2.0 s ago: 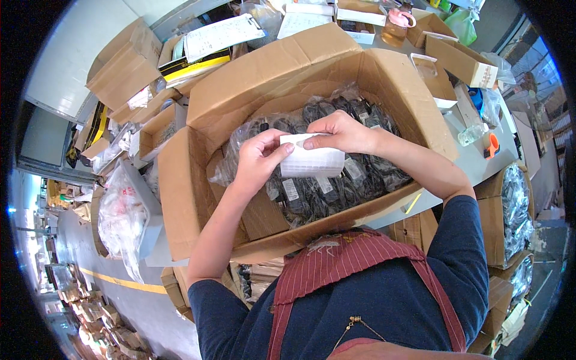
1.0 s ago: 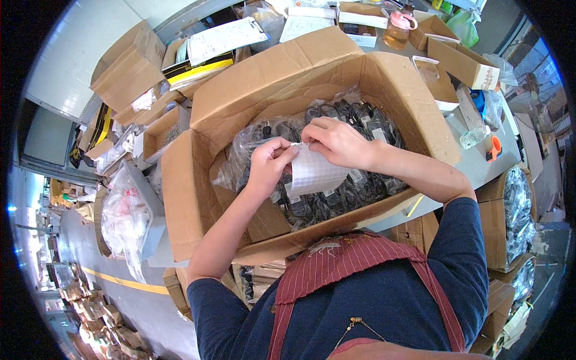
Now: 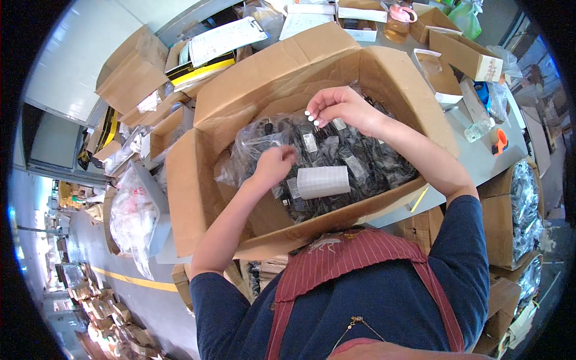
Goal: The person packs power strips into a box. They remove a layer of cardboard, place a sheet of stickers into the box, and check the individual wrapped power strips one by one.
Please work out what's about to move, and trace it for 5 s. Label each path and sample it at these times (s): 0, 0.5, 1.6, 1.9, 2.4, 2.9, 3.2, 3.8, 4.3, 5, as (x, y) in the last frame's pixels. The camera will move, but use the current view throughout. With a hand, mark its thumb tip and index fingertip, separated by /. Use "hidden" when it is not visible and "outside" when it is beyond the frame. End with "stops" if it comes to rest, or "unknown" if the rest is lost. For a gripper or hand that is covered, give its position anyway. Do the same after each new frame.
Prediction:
bagged black power cord: (248, 151) (249, 157) (289, 176) (290, 184) (302, 185) (301, 187) (302, 188) (252, 188) (246, 196) (246, 196)
bagged black power cord: (283, 135) (283, 135) (283, 135) (283, 135) (283, 135) (283, 135) (283, 135) (283, 135) (283, 135) (281, 165)
left hand: (293, 154)/(294, 150) (276, 148)/(263, 141) (282, 151)/(281, 148) (287, 158)/(285, 158) (300, 142)/(307, 139) (303, 141)/(309, 143) (304, 144)/(310, 146) (253, 152)/(250, 158) (251, 152)/(246, 146) (269, 139)/(263, 141)
right hand: (322, 118)/(312, 114) (324, 108)/(314, 105) (320, 108)/(311, 106) (320, 111)/(314, 110) (308, 124)/(307, 123) (306, 129)/(307, 123) (306, 130)/(308, 123) (325, 97)/(337, 97) (323, 101)/(333, 98) (326, 94)/(327, 90)

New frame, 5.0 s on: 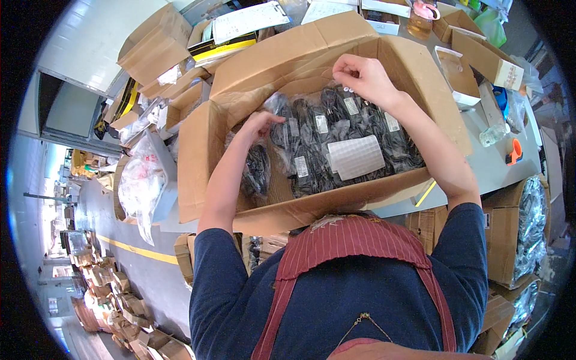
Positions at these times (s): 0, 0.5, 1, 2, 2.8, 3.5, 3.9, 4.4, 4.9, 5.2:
bagged black power cord: (285, 133) (302, 122) (292, 127) (316, 131) (309, 150) (306, 151) (308, 151) (308, 151) (310, 146) (306, 127)
left hand: (283, 118)/(277, 119) (267, 122)/(275, 118) (279, 115)/(272, 116) (296, 104)/(304, 101) (320, 113)/(323, 118) (320, 112)/(324, 117) (321, 112)/(325, 116) (321, 112)/(325, 118) (319, 113)/(323, 118) (293, 95)/(297, 104)
right hand: (339, 75)/(341, 72) (366, 44)/(365, 44) (351, 59)/(352, 57) (345, 67)/(344, 68) (327, 92)/(328, 83) (329, 93)/(328, 83) (328, 92)/(325, 85) (330, 93)/(328, 85) (332, 89)/(338, 79) (351, 66)/(358, 62)

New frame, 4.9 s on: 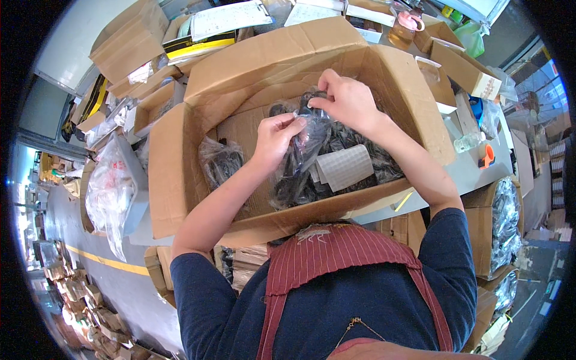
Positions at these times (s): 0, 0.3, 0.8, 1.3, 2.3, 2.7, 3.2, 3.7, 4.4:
bagged black power cord: (299, 157) (299, 135) (238, 121) (227, 123) stops
bagged black power cord: (288, 186) (288, 186) (288, 186) (285, 181) (284, 182) (282, 178) (286, 173) (293, 171) (291, 173)
left hand: (305, 121)/(308, 126) (279, 101)/(282, 110) (240, 108)/(236, 94) (286, 160)/(280, 154) (278, 138)/(282, 142) (279, 140)/(283, 143) (280, 148)/(288, 144) (305, 135)/(303, 140) (304, 130)/(303, 138)
right hand: (319, 97)/(326, 86) (340, 74)/(346, 70) (341, 71)/(343, 63) (329, 90)/(329, 82) (331, 82)/(332, 67) (334, 82)/(333, 66) (326, 96)/(319, 83) (322, 106)/(313, 84) (313, 116)/(304, 97)

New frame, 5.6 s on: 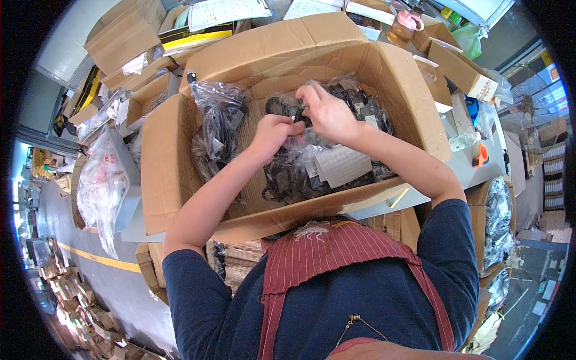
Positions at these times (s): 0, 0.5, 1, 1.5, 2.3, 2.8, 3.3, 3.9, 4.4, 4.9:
white sticker sheet: (344, 165) (344, 165) (344, 165) (344, 165) (344, 172) (347, 177) (327, 155) (323, 122) (319, 127) (322, 140)
bagged black power cord: (289, 167) (286, 165) (216, 146) (206, 142) stops
bagged black power cord: (281, 105) (281, 105) (281, 105) (281, 105) (305, 119) (298, 122) (292, 118) (282, 118) (283, 120) (295, 123)
left hand: (301, 126)/(301, 131) (304, 128)/(303, 135) (215, 103)/(212, 101) (256, 136)/(252, 127) (272, 132)/(286, 122) (276, 129)/(285, 116) (293, 120)/(290, 114) (284, 106)/(284, 104) (292, 116)/(286, 110) (299, 127)/(290, 124)
right hand: (310, 112)/(302, 96) (307, 120)/(302, 114) (321, 86)/(317, 78) (318, 115)/(312, 92) (347, 166)/(337, 154) (354, 184)/(345, 160) (327, 155)/(319, 137) (320, 114)/(321, 104) (322, 114)/(323, 104) (312, 122)/(306, 113)

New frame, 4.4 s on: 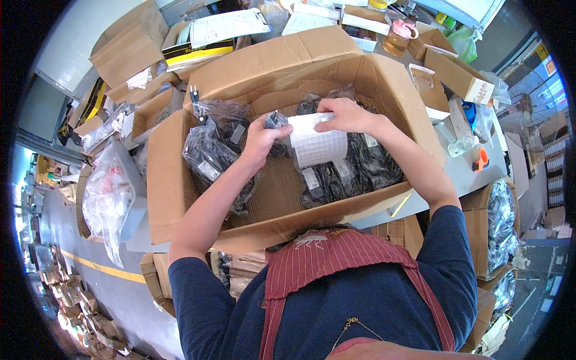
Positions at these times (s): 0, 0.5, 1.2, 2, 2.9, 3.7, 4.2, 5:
white sticker sheet: (318, 139) (321, 152) (323, 148) (330, 150) (329, 151) (331, 142) (323, 159) (348, 135)
bagged black power cord: (277, 135) (287, 139) (283, 144) (287, 162) (285, 166) (276, 138) (251, 113) (250, 107)
left hand: (291, 130)/(286, 124) (299, 140)/(290, 137) (292, 139)/(289, 130) (298, 138)/(303, 132) (304, 140)/(309, 135) (265, 116)/(269, 108) (242, 117)/(249, 91) (300, 142)/(289, 149)
right hand: (320, 127)/(321, 117) (311, 135)/(305, 127) (307, 132)/(308, 126) (298, 128)/(299, 123) (299, 129)/(301, 125) (320, 112)/(325, 113) (323, 151)/(319, 140) (342, 115)/(341, 110)

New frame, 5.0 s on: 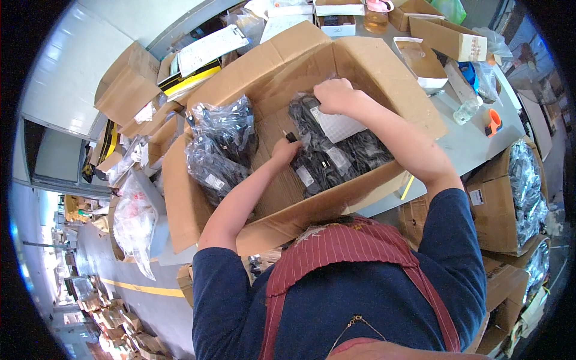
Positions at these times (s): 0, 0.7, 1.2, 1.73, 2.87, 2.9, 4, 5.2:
white sticker sheet: (340, 124) (335, 125) hidden hidden (348, 123) (348, 122) (286, 137) (287, 148)
bagged black power cord: (307, 171) (286, 158) (281, 159) (281, 165) (256, 152) (257, 153) (230, 148) (230, 148)
left hand: (302, 141)/(294, 149) (267, 122)/(274, 117) (278, 123)/(287, 122) (279, 124)/(288, 121) (234, 134)/(220, 112) (242, 132)/(230, 110) (278, 131)/(275, 119) (280, 132)/(279, 126)
right hand: (329, 106)/(328, 101) (289, 95)/(284, 82) (283, 110)/(280, 99) (282, 113)/(281, 106) (339, 122)/(335, 100) (339, 121)/(334, 100) (294, 120)/(292, 113) (298, 126)/(289, 122)

